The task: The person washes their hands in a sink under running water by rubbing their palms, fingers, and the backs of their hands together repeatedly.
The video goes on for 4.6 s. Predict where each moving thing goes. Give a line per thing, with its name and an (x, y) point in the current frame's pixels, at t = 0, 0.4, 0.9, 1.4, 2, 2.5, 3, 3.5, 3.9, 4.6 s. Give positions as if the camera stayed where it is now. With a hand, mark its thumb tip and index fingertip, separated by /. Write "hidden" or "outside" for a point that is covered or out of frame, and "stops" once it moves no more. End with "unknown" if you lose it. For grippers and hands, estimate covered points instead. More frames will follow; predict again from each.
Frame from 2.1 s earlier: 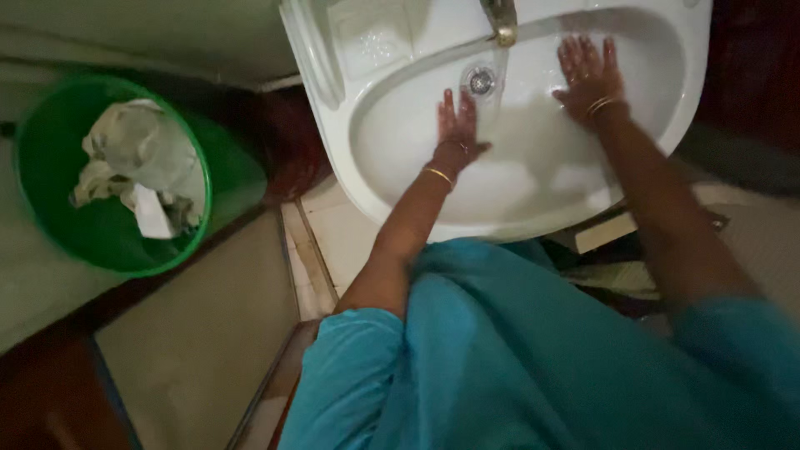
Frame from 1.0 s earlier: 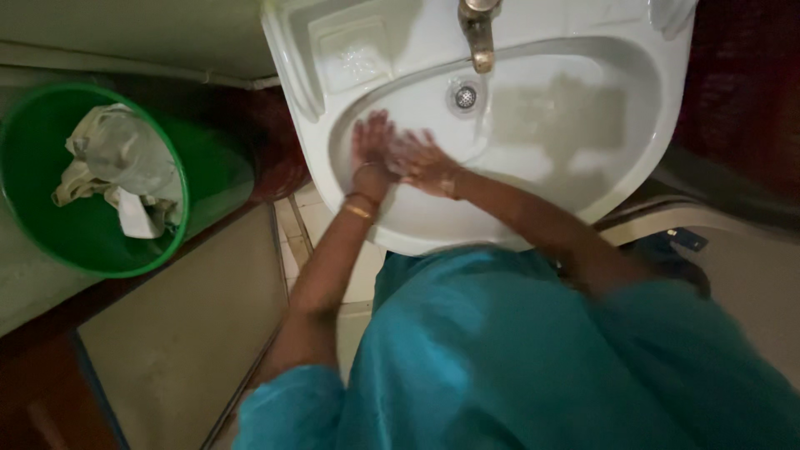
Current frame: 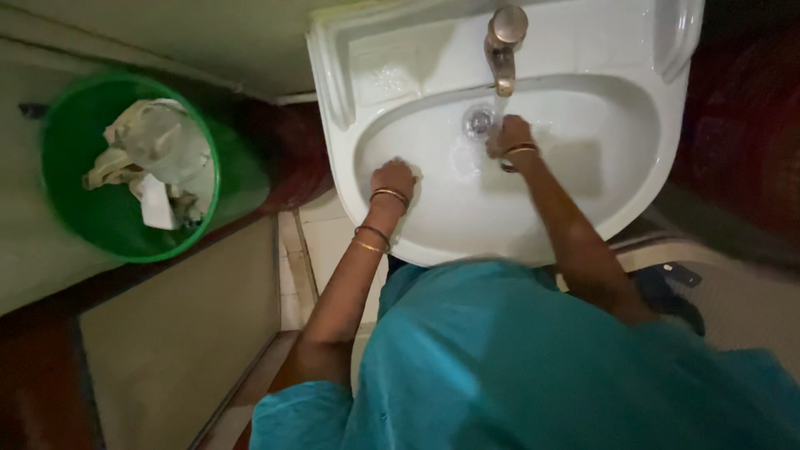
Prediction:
left hand: (414, 182)/(403, 178) (395, 148)/(391, 131) (337, 122)/(302, 101) (327, 128)/(310, 105) (328, 135)/(315, 113) (321, 137)/(315, 112) (319, 135)/(308, 108) (305, 129)/(301, 108) (325, 134)/(313, 109) (438, 138)/(444, 115)
right hand: (486, 131)/(487, 131) (484, 148)/(487, 144) (296, 128)/(327, 87) (319, 111)/(319, 81) (309, 75)/(302, 48) (316, 99)/(307, 55) (335, 121)/(317, 96) (307, 89)/(300, 59) (349, 136)/(328, 114) (465, 153)/(481, 139)

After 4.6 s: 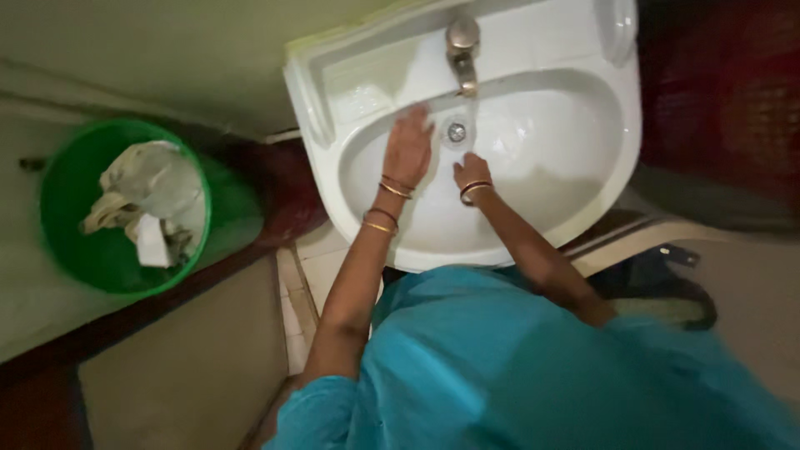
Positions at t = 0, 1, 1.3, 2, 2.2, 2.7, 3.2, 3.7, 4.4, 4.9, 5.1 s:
left hand: (425, 147)/(428, 125) (396, 113)/(403, 83) (395, 106)/(401, 83) (400, 111)/(401, 90) (401, 106)/(402, 85) (402, 111)/(401, 88) (401, 111)/(403, 88) (397, 109)/(402, 89) (404, 111)/(405, 88) (410, 115)/(409, 90) (410, 114)/(410, 90)
right hand: (453, 160)/(467, 145) (527, 57)/(541, 18) (479, 87)/(486, 45) (596, 91)/(623, 50) (581, 45)/(593, 10) (589, 23)/outside (594, 12)/outside (605, 30)/outside (592, 96)/(625, 77) (555, 110)/(548, 118) (567, 98)/(566, 109)

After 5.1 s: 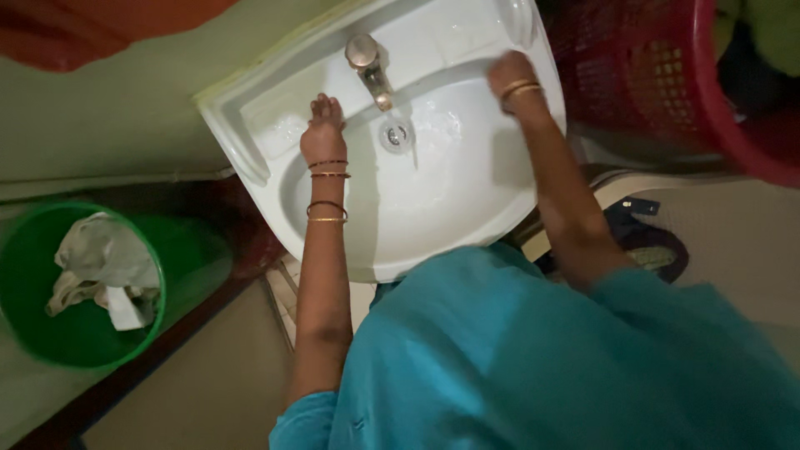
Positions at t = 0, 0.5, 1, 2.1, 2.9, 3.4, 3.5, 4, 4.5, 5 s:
left hand: (340, 124)/(333, 101) (358, 133)/(357, 119) (429, 155)/(427, 154) (363, 224)/(331, 195) (369, 214)/(336, 189) stops
right hand: (492, 75)/(495, 86) (469, 84)/(467, 84) (428, 129)/(417, 120) (455, 195)/(439, 173) (421, 200)/(403, 184) (331, 218)/(328, 183) (344, 216)/(337, 186) (405, 194)/(403, 157) (436, 176)/(417, 145) (335, 202)/(330, 174)

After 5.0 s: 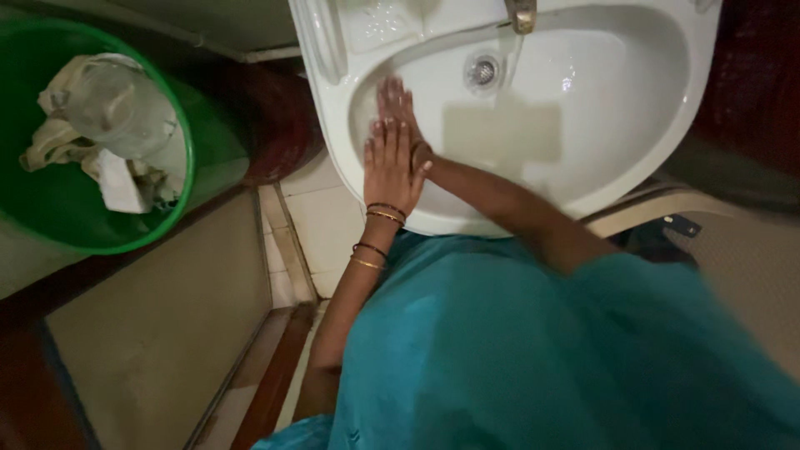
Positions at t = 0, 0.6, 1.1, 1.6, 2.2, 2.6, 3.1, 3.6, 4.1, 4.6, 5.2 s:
left hand: (429, 161)/(402, 122) (432, 159)/(405, 125) (430, 161)/(402, 128) (431, 156)/(404, 121) (431, 159)/(406, 126) (435, 166)/(404, 125) (432, 163)/(396, 120) (428, 167)/(381, 115) (387, 181)/(371, 132) (386, 165)/(365, 128) (379, 174)/(361, 130)
right hand: (382, 130)/(385, 94) (509, 102)/(534, 63) (477, 90)/(482, 56) (402, 113)/(406, 75) (466, 181)/(488, 150) (453, 194)/(440, 163) (441, 171)/(446, 132) (519, 210)/(497, 182) (432, 211)/(411, 168) (408, 214)/(389, 167) (455, 205)/(435, 175)

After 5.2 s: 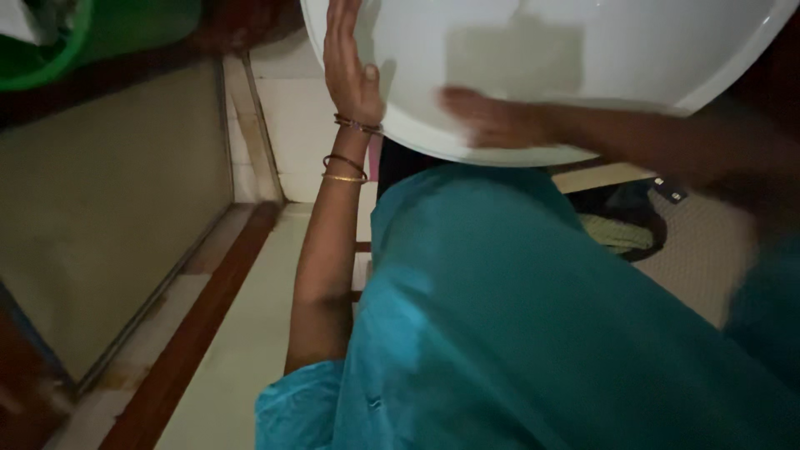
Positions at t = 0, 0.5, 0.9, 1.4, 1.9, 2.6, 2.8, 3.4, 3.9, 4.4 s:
left hand: (366, 64)/outside (376, 56)/outside (377, 57)/outside (379, 59)/outside (376, 55)/outside (383, 57)/outside (387, 52)/outside (389, 43)/outside (392, 42)/outside (397, 43)/outside

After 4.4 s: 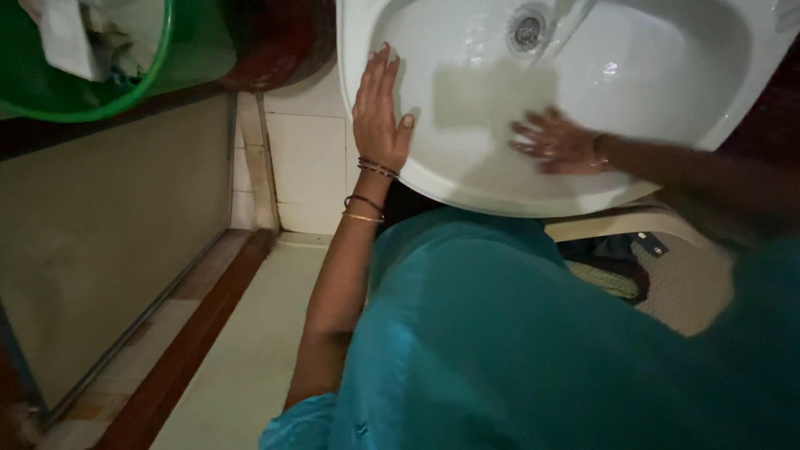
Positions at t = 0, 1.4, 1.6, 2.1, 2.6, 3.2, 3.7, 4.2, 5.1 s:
left hand: (410, 110)/(394, 57) (435, 99)/(412, 48) (474, 62)/(453, 3) (545, 96)/(561, 61) (515, 70)/(505, 72) (535, 59)/(531, 57) (529, 63)/(539, 53) outside outside
right hand: (519, 178)/(495, 146) (538, 47)/(556, 1) (590, 60)/(626, 23) (530, 128)/(529, 129) (511, 53)/(516, 45) (521, 74)/(522, 76) (579, 65)/(572, 53) outside (608, 0)/(602, 4)

